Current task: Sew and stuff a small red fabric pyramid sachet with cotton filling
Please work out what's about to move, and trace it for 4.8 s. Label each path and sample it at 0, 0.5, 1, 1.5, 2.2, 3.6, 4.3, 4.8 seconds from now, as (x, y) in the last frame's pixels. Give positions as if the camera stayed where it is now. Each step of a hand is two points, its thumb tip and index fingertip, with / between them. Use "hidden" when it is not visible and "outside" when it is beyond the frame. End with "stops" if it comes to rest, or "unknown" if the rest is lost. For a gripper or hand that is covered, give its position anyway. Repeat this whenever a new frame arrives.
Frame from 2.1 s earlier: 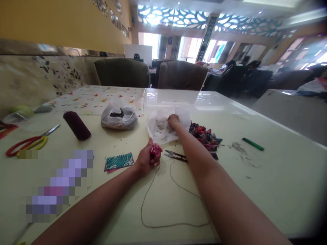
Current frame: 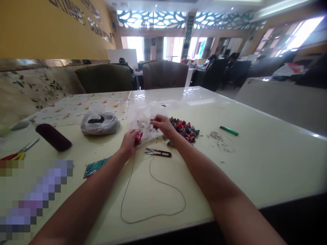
small red fabric sachet: (138, 138) (140, 139) (142, 140) (141, 140) (141, 136) (146, 143) stops
left hand: (142, 130)/(139, 132) (145, 132)/(142, 133) (146, 132)/(143, 134) (145, 132)/(143, 134) (144, 128)/(142, 127) (149, 135)/(147, 135) (148, 135)/(147, 135) (146, 135)/(143, 131)
right hand: (151, 123)/(154, 124) (147, 127)/(149, 129) (146, 130)/(147, 130) (146, 131)/(147, 130) (145, 125)/(150, 126) (157, 127)/(155, 127) (147, 119)/(149, 117) (144, 122)/(146, 120)

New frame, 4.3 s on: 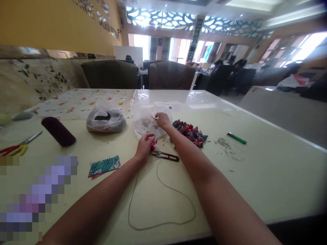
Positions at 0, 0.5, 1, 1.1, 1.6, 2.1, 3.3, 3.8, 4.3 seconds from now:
small red fabric sachet: (154, 144) (152, 144) (152, 144) (152, 144) (152, 145) (152, 144) (145, 138) (146, 138) (146, 134)
left hand: (157, 136)/(155, 136) (153, 136)/(150, 132) (154, 138)/(151, 134) (154, 138)/(151, 134) (153, 138)/(153, 136) (153, 138)/(153, 137) (148, 131)/(146, 130) (150, 131)/(148, 133) (148, 127)/(143, 121)

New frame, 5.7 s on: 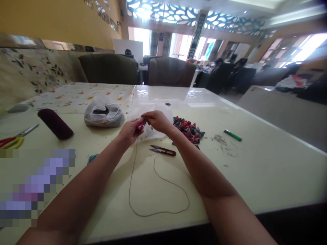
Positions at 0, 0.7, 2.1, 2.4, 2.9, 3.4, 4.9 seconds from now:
small red fabric sachet: (141, 127) (142, 124) (144, 146) (146, 147) (149, 148) (142, 145) (142, 144)
tuft of cotton filling with dark bits: (145, 120) (146, 115) (146, 142) (147, 142) hidden hidden hidden
left hand: (144, 119)/(143, 120) (144, 117)/(145, 119) (142, 132)/(145, 143) (145, 131)/(148, 143) (149, 134)/(150, 147) (138, 131)/(143, 140) (138, 129)/(144, 141)
right hand: (147, 118)/(143, 122) (145, 115)/(147, 118) (150, 143)/(148, 147) (150, 145)/(151, 148) (152, 146)/(154, 147) (147, 149)/(141, 144) (150, 147)/(144, 140)

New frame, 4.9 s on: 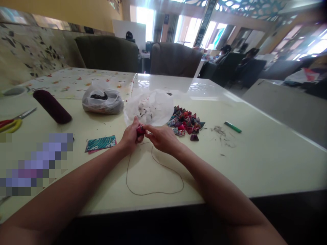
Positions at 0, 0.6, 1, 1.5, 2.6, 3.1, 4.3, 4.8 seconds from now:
left hand: (137, 115)/(143, 128) (138, 115)/(144, 128) (142, 116)/(147, 131) (142, 117)/(147, 132) (140, 116)/(145, 130) (146, 117)/(147, 135) (146, 119)/(145, 131) (144, 118)/(145, 129)
right hand: (148, 134)/(143, 127) (150, 130)/(147, 129) (149, 131)/(147, 131) (148, 130)/(144, 130) (151, 133)/(142, 129) (154, 135)/(146, 132) (151, 136)/(153, 136) (147, 134)/(146, 134)

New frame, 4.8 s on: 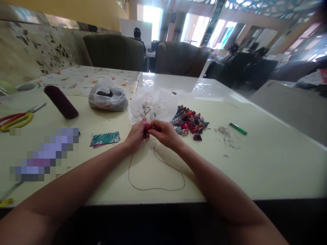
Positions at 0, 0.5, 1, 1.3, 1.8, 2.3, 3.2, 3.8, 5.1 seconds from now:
small red fabric sachet: (147, 128) (147, 127) (148, 127) (146, 126) (146, 127) (146, 127) (150, 122) stops
left hand: (148, 115)/(149, 126) (144, 114)/(149, 123) (146, 113)/(151, 124) (144, 113)/(148, 123) (143, 115)/(149, 122) (145, 116)/(147, 124) (147, 115)/(153, 118) (155, 121)/(154, 119) (156, 127)/(157, 120)
right hand: (150, 131)/(149, 131) (150, 132)/(146, 130) (151, 131)/(150, 133) (151, 129)/(150, 130) (150, 131)/(146, 129) (148, 133)/(147, 132) (154, 126)/(150, 125) (155, 126)/(151, 126) (156, 128)/(151, 126)

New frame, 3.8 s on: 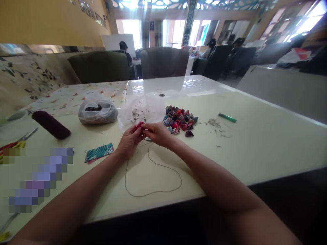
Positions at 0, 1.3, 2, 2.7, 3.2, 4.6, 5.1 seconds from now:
small red fabric sachet: (140, 127) (139, 128) (137, 127) (131, 127) (133, 127) (132, 126) (127, 125)
left hand: (143, 127)/(143, 125) (145, 133)/(145, 125) (144, 131)/(142, 124) (137, 127)/(136, 125) (138, 127)/(138, 125) (138, 127)/(138, 126) (135, 123)/(133, 123)
right hand: (144, 131)/(141, 132) (146, 133)/(142, 132) (150, 120)/(144, 118) (143, 115)/(138, 110) (145, 111)/(144, 113) (141, 118)/(143, 118) (143, 124)/(144, 125)

